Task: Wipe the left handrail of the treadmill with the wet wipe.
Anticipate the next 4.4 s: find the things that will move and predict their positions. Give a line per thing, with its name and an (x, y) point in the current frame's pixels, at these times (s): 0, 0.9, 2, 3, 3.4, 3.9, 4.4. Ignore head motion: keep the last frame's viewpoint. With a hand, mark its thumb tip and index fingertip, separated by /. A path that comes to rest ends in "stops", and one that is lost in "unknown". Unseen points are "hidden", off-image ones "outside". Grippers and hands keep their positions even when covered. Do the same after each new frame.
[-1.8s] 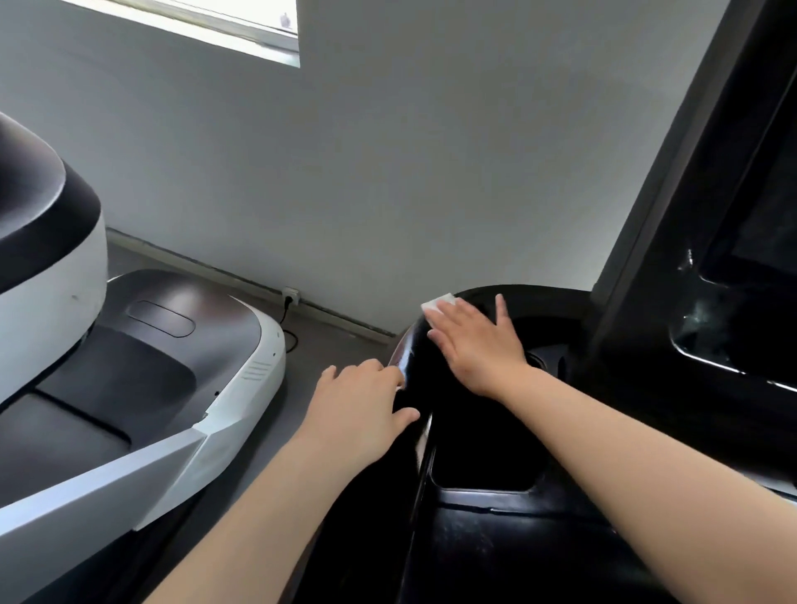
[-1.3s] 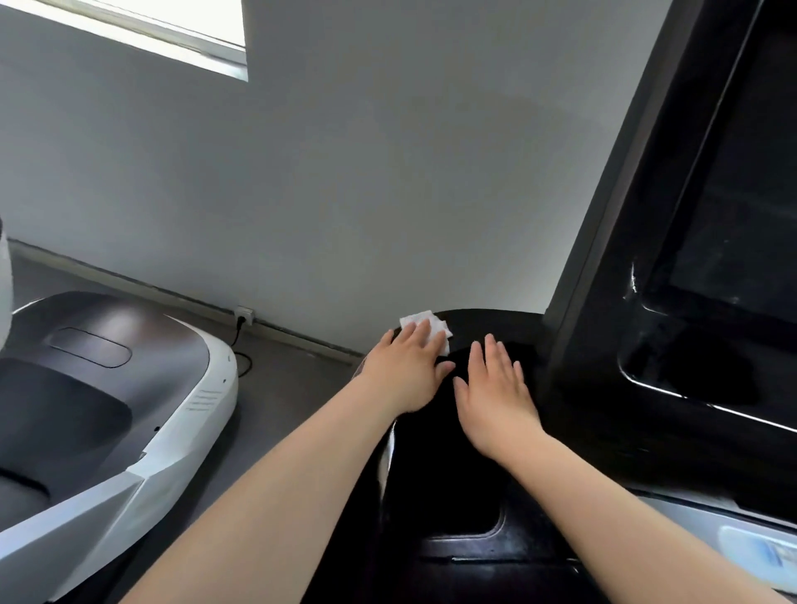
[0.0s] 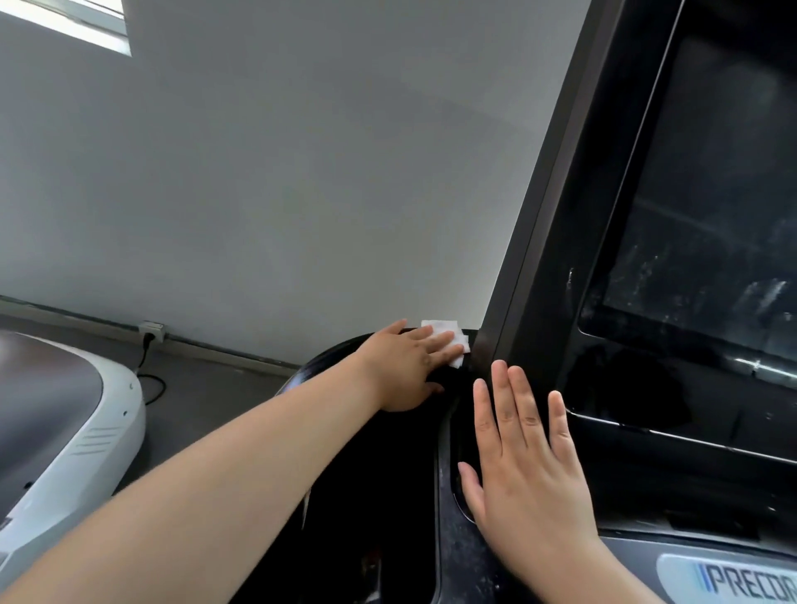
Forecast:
white wet wipe: (445, 340) (379, 344) (435, 400) (439, 515) (462, 570) outside (470, 567)
left hand: (448, 380)/(469, 335) (397, 391)/(405, 334) (413, 465)/(448, 397) (447, 600)/(458, 517) outside/(485, 578) outside/(468, 583) outside/(492, 553)
right hand: (467, 458)/(490, 378) (467, 460)/(489, 378) (493, 523)/(501, 434) (511, 559)/(501, 487) (520, 587)/(508, 517) (525, 595)/(512, 530) (537, 563)/(532, 500)

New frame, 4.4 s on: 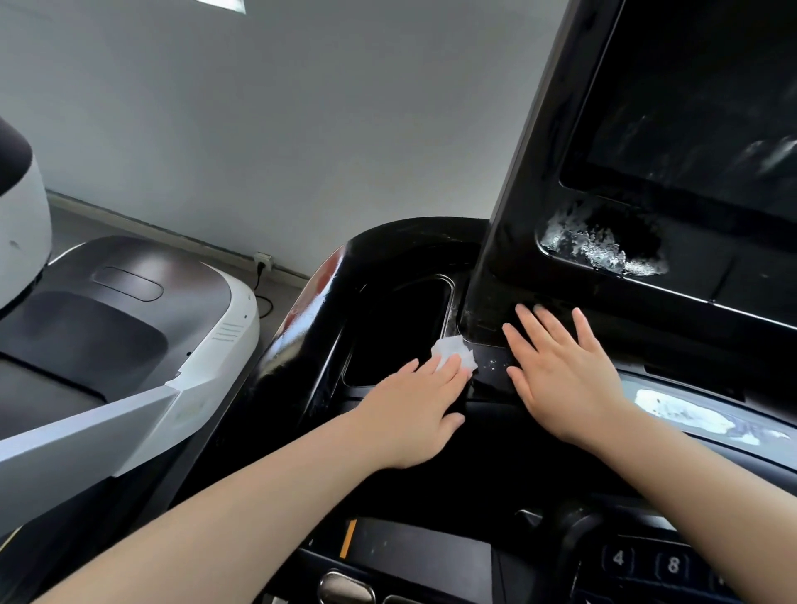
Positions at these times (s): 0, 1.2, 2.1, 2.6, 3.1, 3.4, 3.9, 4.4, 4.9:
white wet wipe: (453, 355) (361, 398) (390, 414) (359, 436) (338, 434) (333, 375) (327, 378) (310, 423) (307, 432)
left hand: (464, 407)/(473, 353) (378, 471)/(374, 397) (273, 525)/(277, 441) (252, 548)/(258, 453) (246, 590)/(232, 478) (256, 545)/(256, 441) (250, 546)/(254, 440) stops
right hand: (516, 379)/(520, 337) (371, 420)/(363, 405) (400, 489)/(402, 403) (385, 452)/(379, 438) (354, 446)/(351, 459) (351, 392)/(328, 376) (283, 387)/(323, 366) (251, 438)/(304, 404) (260, 454)/(310, 400)

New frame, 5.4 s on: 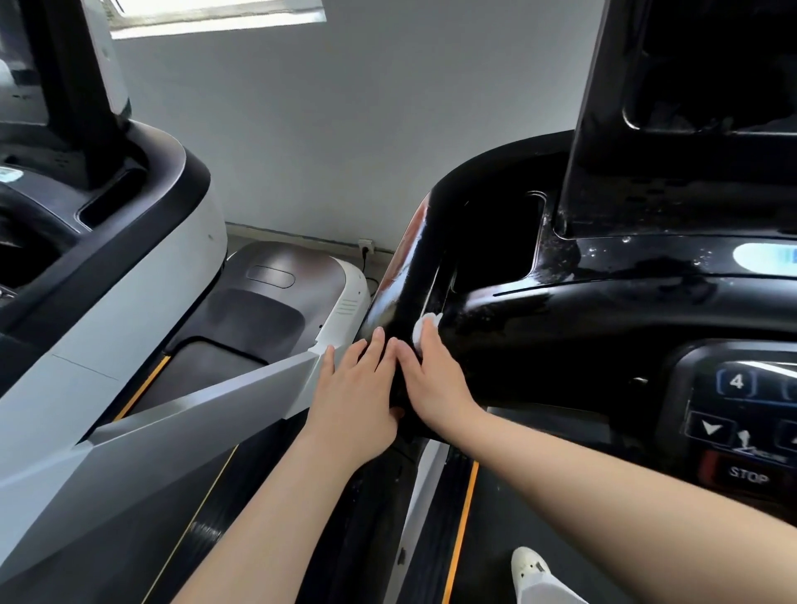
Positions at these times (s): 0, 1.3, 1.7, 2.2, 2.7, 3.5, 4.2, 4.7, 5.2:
white wet wipe: (426, 329) (467, 319) (465, 325) (407, 365) (353, 391) (368, 389) (411, 325) (429, 300) (435, 297)
left hand: (400, 392)/(395, 322) (404, 393)/(393, 321) (408, 395)/(391, 324) (384, 445)/(356, 363) (321, 429)/(329, 395) (334, 396)/(364, 359) (429, 374)/(435, 327) (437, 358)/(427, 321) (443, 349)/(435, 317)
right hand: (395, 338)/(415, 318) (500, 353)/(497, 333) (489, 338)/(489, 337) (393, 387)/(388, 370) (356, 459)/(354, 411) (368, 444)/(354, 405) (474, 384)/(483, 334) (479, 439)/(496, 393) (491, 412)/(512, 379)

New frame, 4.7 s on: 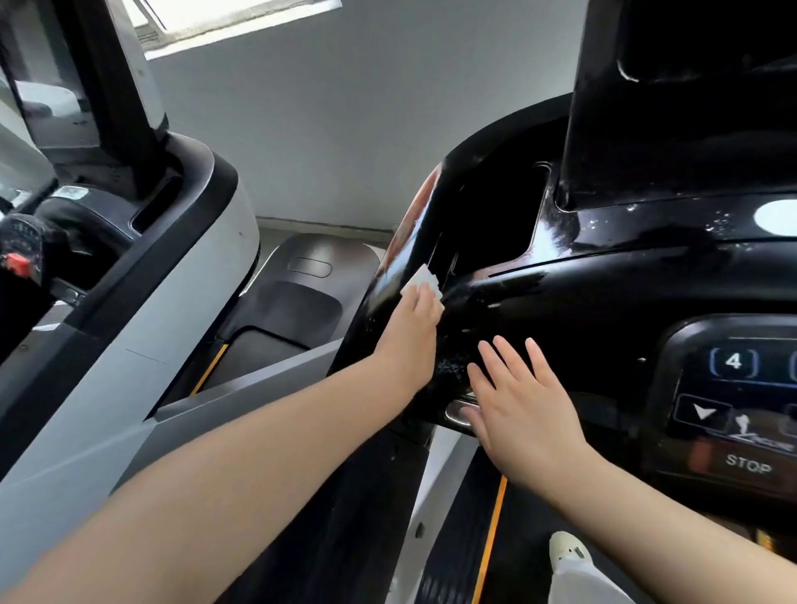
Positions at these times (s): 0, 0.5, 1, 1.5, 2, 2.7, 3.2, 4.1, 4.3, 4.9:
white wet wipe: (423, 284) (432, 281) (423, 325) (426, 326) (438, 354) (469, 369) (447, 363) (394, 429) (372, 473) (358, 518)
left hand: (432, 342)/(424, 306) (439, 332)/(434, 301) (429, 372)/(428, 328) (428, 373)/(434, 327) (421, 386)/(451, 364) (422, 393)/(459, 392) (416, 389)/(444, 379) (402, 484)/(419, 422) (374, 537)/(395, 464) (362, 591)/(374, 510)
right hand: (472, 421)/(490, 375) (483, 394)/(506, 361) (474, 418)/(498, 373) (468, 415)/(490, 395) (472, 424)/(498, 405) (487, 403)/(515, 394) (485, 425)/(510, 398) (485, 442)/(504, 401) (485, 443)/(502, 399) (430, 540)/(409, 502)

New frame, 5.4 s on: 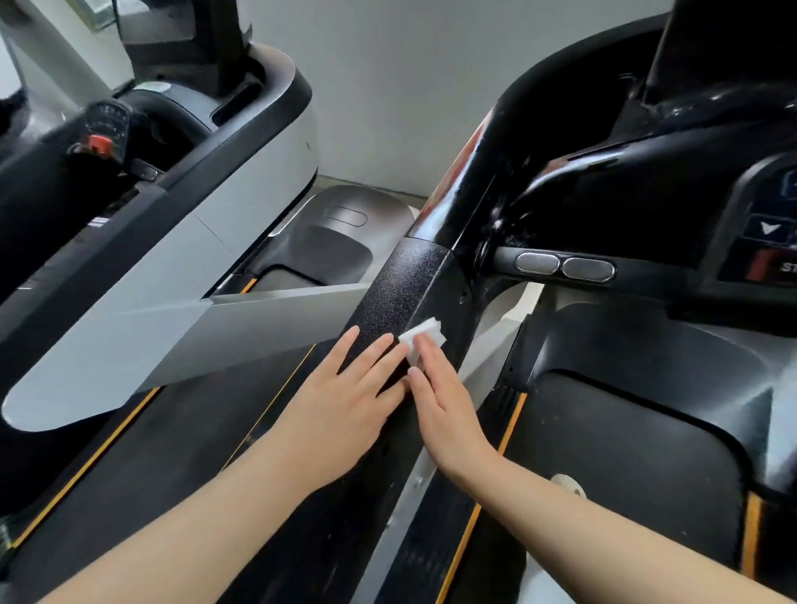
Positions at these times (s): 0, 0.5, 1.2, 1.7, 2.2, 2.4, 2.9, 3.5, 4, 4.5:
white wet wipe: (422, 339) (448, 284) (408, 357) (403, 409) (383, 418) (438, 329) (397, 439) (443, 333) (447, 309) (391, 443)
left hand: (373, 427)/(394, 379) (314, 512)/(335, 463) (315, 581)/(324, 511) (331, 564)/(347, 493) (315, 592)/(327, 511) (309, 595)/(321, 517) (315, 590)/(324, 513) (329, 567)/(338, 490) outside/(313, 514) (313, 602)/(317, 514)
right hand: (407, 365)/(402, 328) (429, 308)/(448, 277) (374, 392)/(410, 344) (370, 433)/(402, 388) (350, 450)/(391, 391) (414, 337)/(418, 335) (413, 462)/(392, 432) (449, 328)/(451, 319) (446, 328)/(452, 290) (380, 463)/(383, 421)

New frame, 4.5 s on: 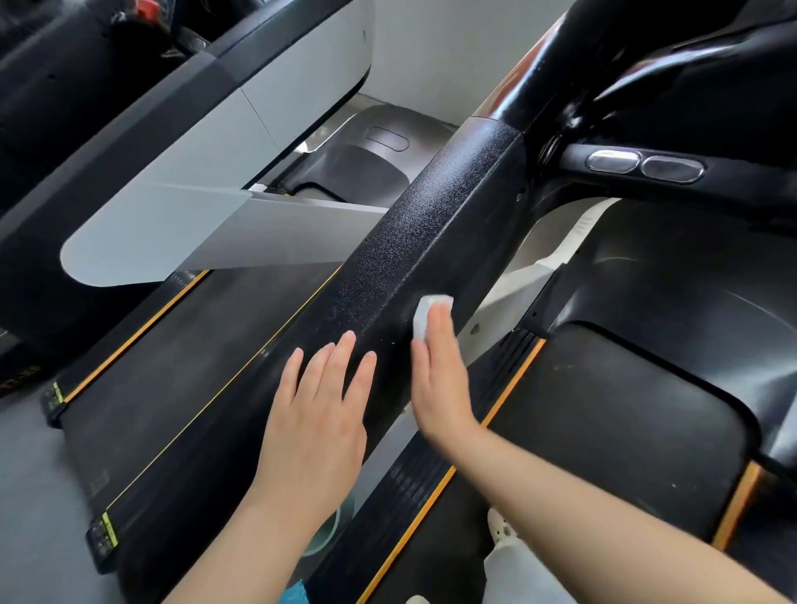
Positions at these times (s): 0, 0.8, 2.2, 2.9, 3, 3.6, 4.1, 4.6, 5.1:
white wet wipe: (431, 315) (466, 219) (409, 341) (417, 343) (417, 338) (423, 334) (434, 334) stops
left hand: (342, 436)/(354, 363) (344, 435)/(354, 366) (328, 462)/(340, 381) (304, 470)/(329, 404) (305, 466)/(330, 399) (309, 464)/(333, 393) (306, 466)/(331, 396) (306, 461)/(331, 394) (307, 474)/(330, 405)
right hand: (417, 332)/(425, 294) (444, 251)/(452, 242) (382, 360)/(415, 321) (415, 337)/(395, 346) (413, 338)/(405, 335) (410, 338)/(411, 320) (428, 341)/(438, 334) (425, 339)/(419, 336) (441, 343)/(431, 343)

